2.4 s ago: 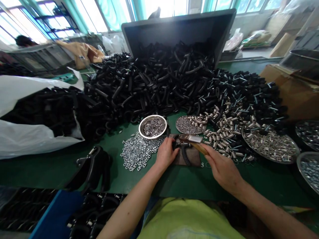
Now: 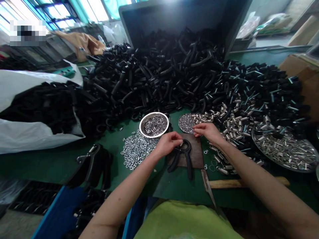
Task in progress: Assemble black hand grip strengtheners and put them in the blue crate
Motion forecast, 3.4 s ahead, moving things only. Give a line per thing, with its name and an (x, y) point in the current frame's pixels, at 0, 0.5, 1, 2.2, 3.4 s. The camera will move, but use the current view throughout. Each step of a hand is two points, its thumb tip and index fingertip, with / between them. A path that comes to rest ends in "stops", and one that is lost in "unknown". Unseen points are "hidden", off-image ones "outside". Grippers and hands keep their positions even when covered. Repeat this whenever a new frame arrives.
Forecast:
wooden-handled hammer: (237, 184) (237, 184) (237, 184) (215, 155) (215, 163)
left hand: (183, 141)/(183, 140) (182, 152)/(183, 152) (183, 151)/(182, 150) (183, 152)/(180, 149) (179, 160)/(177, 158)
right hand: (192, 129)/(193, 129) (184, 140)/(184, 141) (183, 141)/(183, 141) (208, 150)/(203, 138) (212, 166)/(202, 150)

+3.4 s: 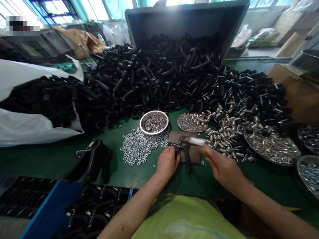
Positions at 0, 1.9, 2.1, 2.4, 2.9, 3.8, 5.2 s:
wooden-handled hammer: (212, 155) hidden hidden hidden hidden hidden (220, 175)
stack of black grip strengtheners: (93, 159) (90, 160) (69, 161) (78, 165) (79, 161) outside hidden
left hand: (177, 155)/(176, 153) (71, 157)/(91, 164) (61, 168)/(77, 158) (89, 179)/(95, 170) (91, 173)/(95, 162) outside unknown

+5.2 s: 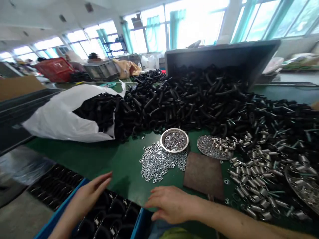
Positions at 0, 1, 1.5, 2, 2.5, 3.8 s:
black plastic grip handle: hidden (209, 130) (148, 177) (157, 181) (189, 195) (201, 213)
steel coil spring: hidden hidden (257, 174) (217, 190) (210, 201) (209, 191)
right hand: (152, 222)/(143, 211) (244, 163)/(243, 163) (251, 172)/(251, 170) (215, 193)/(213, 188) (208, 204)/(207, 200) (212, 190)/(207, 182)

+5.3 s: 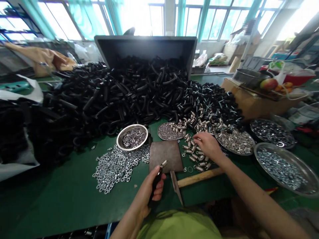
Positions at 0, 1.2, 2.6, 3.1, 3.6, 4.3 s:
black plastic grip handle: (156, 183) (160, 177) (152, 167) (148, 163) (157, 162) (160, 164)
steel coil spring: (164, 163) (154, 156) hidden (147, 148) (155, 151) (164, 154)
left hand: (159, 166)/(165, 177) (156, 160)/(158, 164) unknown
right hand: (194, 141)/(192, 141) (166, 168)/(158, 167) (155, 167)/(153, 158) (156, 155)/(157, 158) (144, 139)/(144, 142) (142, 135)/(139, 132)

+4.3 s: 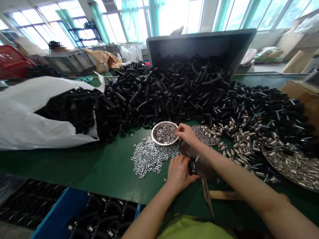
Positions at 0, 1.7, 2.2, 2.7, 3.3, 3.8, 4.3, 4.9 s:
wooden-handled hammer: (237, 196) (237, 196) (237, 196) (237, 196) (237, 196) (237, 196) (242, 196) (239, 180)
steel coil spring: (197, 159) (199, 160) hidden hidden (192, 151) (195, 155) (196, 158) (196, 158)
left hand: (198, 178)/(191, 161) (193, 173)/(196, 162) unknown
right hand: (176, 134)/(173, 130) (205, 135)/(201, 133) (199, 146)/(197, 143) (195, 155)/(196, 157) (196, 158)/(196, 160) (195, 160)/(195, 161) (230, 199)/(227, 193) (218, 167)/(211, 162)

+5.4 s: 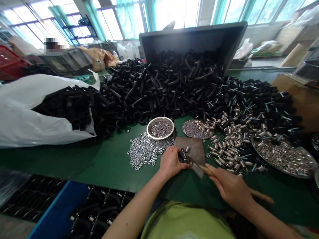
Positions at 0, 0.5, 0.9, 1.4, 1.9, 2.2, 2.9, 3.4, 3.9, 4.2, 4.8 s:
wooden-handled hammer: (227, 181) (226, 188) stops
black plastic grip handle: (182, 157) (187, 161) (187, 151) (196, 160) (195, 159) (195, 172) (197, 192) (194, 174) (192, 175) (190, 161) (177, 161)
steel coil spring: (187, 149) hidden hidden hidden hidden (190, 149) (190, 159) (185, 154) hidden hidden hidden
black hooked grip handle: hidden hidden hidden (116, 124) (114, 128) (161, 196) (178, 170) (175, 161) (177, 156) (179, 147) (178, 152)
left hand: (187, 166)/(180, 153) (190, 170)/(185, 155) (178, 147)/(178, 137) (118, 130)/(120, 126) (117, 125)/(117, 124) (165, 175)/(164, 179) (200, 180)/(188, 165) (189, 170)/(174, 142) (191, 165)/(179, 142) (189, 152)/(182, 139) (159, 129)/(160, 130)
right hand: (211, 177)/(204, 167) (192, 157)/(187, 151) (187, 144)/(186, 140) (191, 148)/(190, 149) (192, 146)/(191, 147) (193, 153)/(189, 153) (192, 166)/(188, 169) (185, 156)/(181, 162) (180, 152)/(180, 154) (182, 142)/(185, 143) (159, 131)/(159, 127)

